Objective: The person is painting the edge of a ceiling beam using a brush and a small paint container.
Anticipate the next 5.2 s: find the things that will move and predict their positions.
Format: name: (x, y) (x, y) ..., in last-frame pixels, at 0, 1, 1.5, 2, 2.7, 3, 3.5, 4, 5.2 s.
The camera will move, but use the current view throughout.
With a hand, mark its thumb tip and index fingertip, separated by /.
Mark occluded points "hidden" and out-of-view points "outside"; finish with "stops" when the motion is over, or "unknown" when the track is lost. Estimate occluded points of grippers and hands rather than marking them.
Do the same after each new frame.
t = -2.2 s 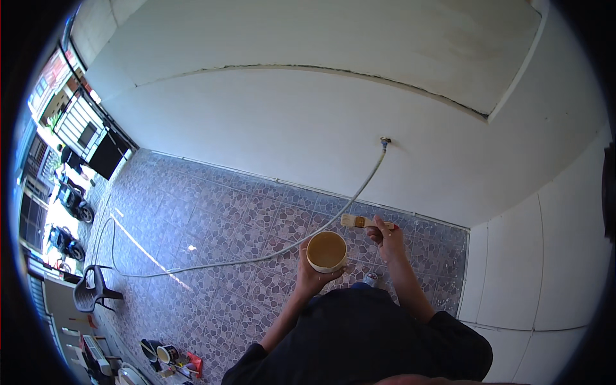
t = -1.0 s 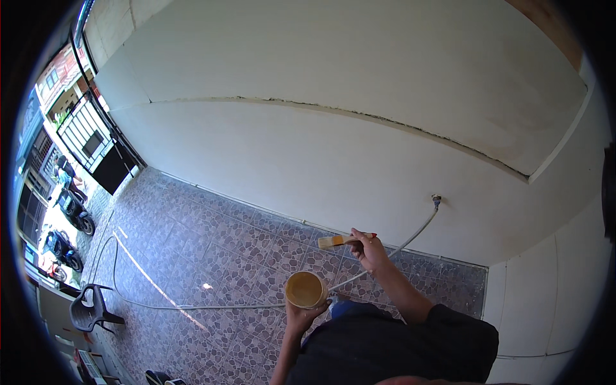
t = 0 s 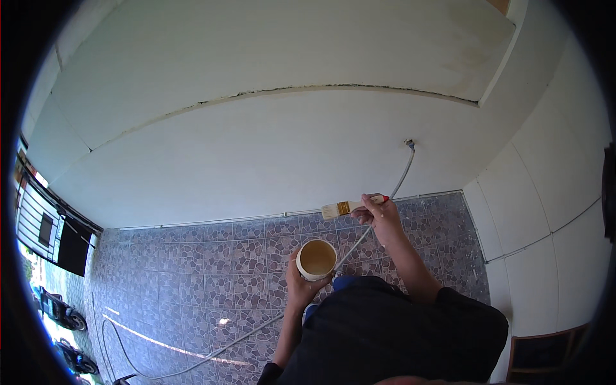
small white paint container: (317, 260) (317, 238) (335, 210) (335, 213) (334, 212) (332, 212) (335, 211) (338, 203) (343, 171)
wooden paintbrush with red tip: (353, 205) (353, 201) (365, 181) (359, 183) (356, 194) (356, 195) (360, 193) (364, 186) (367, 147)
left hand: (333, 273)/(308, 249) (332, 250)/(306, 225) (350, 224)/(327, 198) (347, 229)/(322, 201) (346, 226)/(317, 197) (344, 224)/(312, 198) (344, 221)/(314, 197) (345, 212)/(318, 189) (351, 186)/(329, 159)
right hand: (364, 196)/(361, 199) (373, 184)/(363, 192) (362, 180)/(365, 181) (354, 182)/(362, 183) (348, 191)/(359, 190) (348, 191)/(359, 192) (352, 188)/(363, 191) (357, 181)/(366, 184) (365, 147)/(368, 146)

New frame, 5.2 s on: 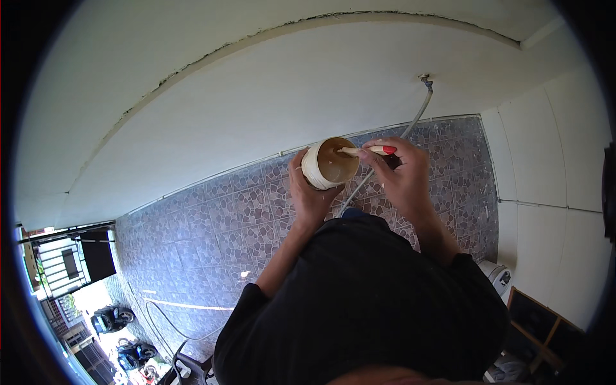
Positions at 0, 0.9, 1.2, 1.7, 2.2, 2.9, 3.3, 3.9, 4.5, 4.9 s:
small white paint container: (330, 163) (329, 118) (338, 115) (333, 107) (322, 114) (320, 117) stops
wooden paintbrush with red tip: (364, 151) (372, 104) (370, 96) (370, 82) outside hidden hidden hidden hidden hidden
left hand: (344, 181)/(308, 150) (342, 143)/(316, 109) (354, 136)/(326, 106) (352, 126)/(320, 99) (343, 130)/(311, 107) unknown
right hand: (361, 153)/(365, 146) (396, 87)/(389, 96) (376, 89)/(379, 92) (391, 64)/(387, 73) outside unknown

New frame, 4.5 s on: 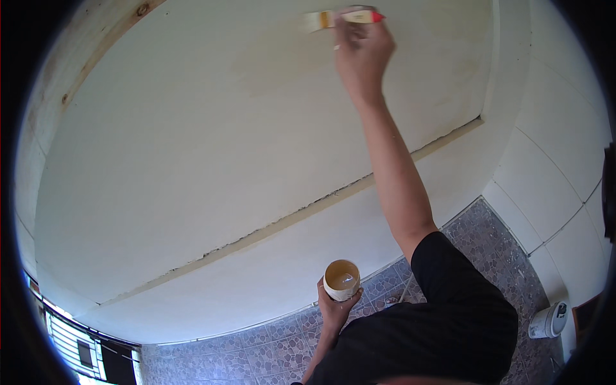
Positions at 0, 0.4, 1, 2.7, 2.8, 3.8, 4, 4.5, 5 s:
small white paint container: (342, 280) (343, 279) (343, 282) (332, 291) (331, 290) (341, 304) (358, 305) (393, 314) (419, 317)
wooden paintbrush with red tip: (343, 17) (227, 46) (289, 102) (371, 124) (386, 122) (336, 298) (356, 306) (390, 316) (421, 317)
left hand: (362, 289)/(332, 275) (363, 290)/(334, 275) (363, 292)/(334, 278) (353, 297)/(324, 284) (352, 299)/(323, 285) (361, 313)/(333, 292) (378, 315)/(348, 295) (406, 318)/(378, 303) (428, 334)/(401, 309)
right hand: (338, 15)/(338, 19) (237, 44)/(238, 46) (295, 106)/(294, 100) (367, 122)/(367, 121) (374, 124)/(374, 123) (347, 311)/(332, 303) (367, 322)/(355, 312) (390, 343)/(395, 313) (411, 344)/(423, 321)

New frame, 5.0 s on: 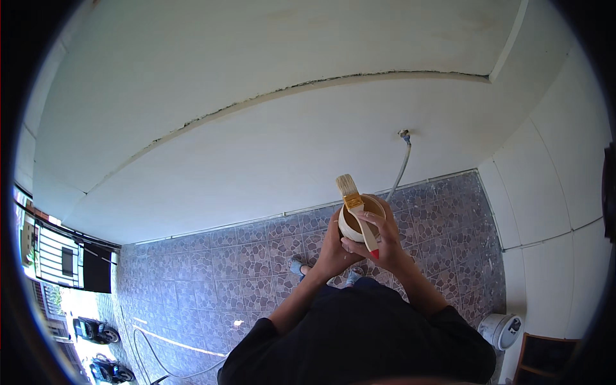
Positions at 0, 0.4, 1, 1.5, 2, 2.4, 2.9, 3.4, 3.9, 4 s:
small white paint container: (360, 218) (367, 232) (368, 296) (360, 343) (395, 359) (410, 354) (423, 346) (430, 339) (401, 319) (401, 327)
wooden paintbrush with red tip: (358, 213) (366, 228) (374, 298) (368, 354) (409, 353) (425, 348) (435, 340) (437, 334) (422, 333) (420, 340)
left hand: (368, 251)/(346, 208) (368, 267)/(351, 220) (369, 317)/(351, 275) (352, 354)/(341, 320) outside unknown
right hand: (344, 245)/(357, 213) (357, 258)/(369, 230) (355, 323)/(365, 307) (349, 365)/(360, 366) (376, 364)/(399, 365) (393, 360)/(418, 357) (402, 353)/(429, 349) (401, 351)/(430, 344) (388, 353)/(419, 344) (388, 357)/(418, 352)

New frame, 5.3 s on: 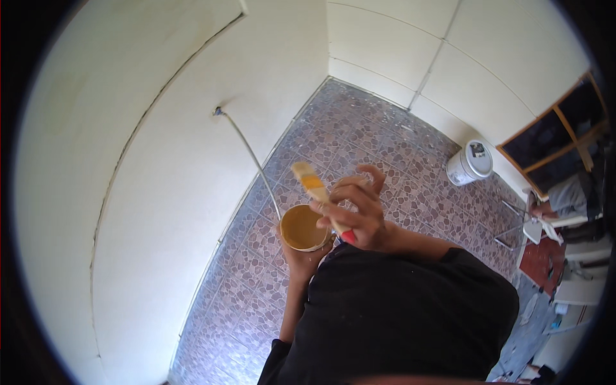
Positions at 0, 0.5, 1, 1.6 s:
small white paint container: (305, 228) (300, 227) (286, 253) (287, 336)
wooden paintbrush with red tip: (321, 197) (307, 164) (260, 208) (273, 292)
left hand: (332, 239)/(298, 216) (321, 236)/(271, 223) (310, 250)/(265, 254) (311, 333)/(271, 340)
right hand: (315, 225)/(312, 209) (309, 160)/(310, 160) (259, 197)/(260, 202) (278, 282)/(278, 283)

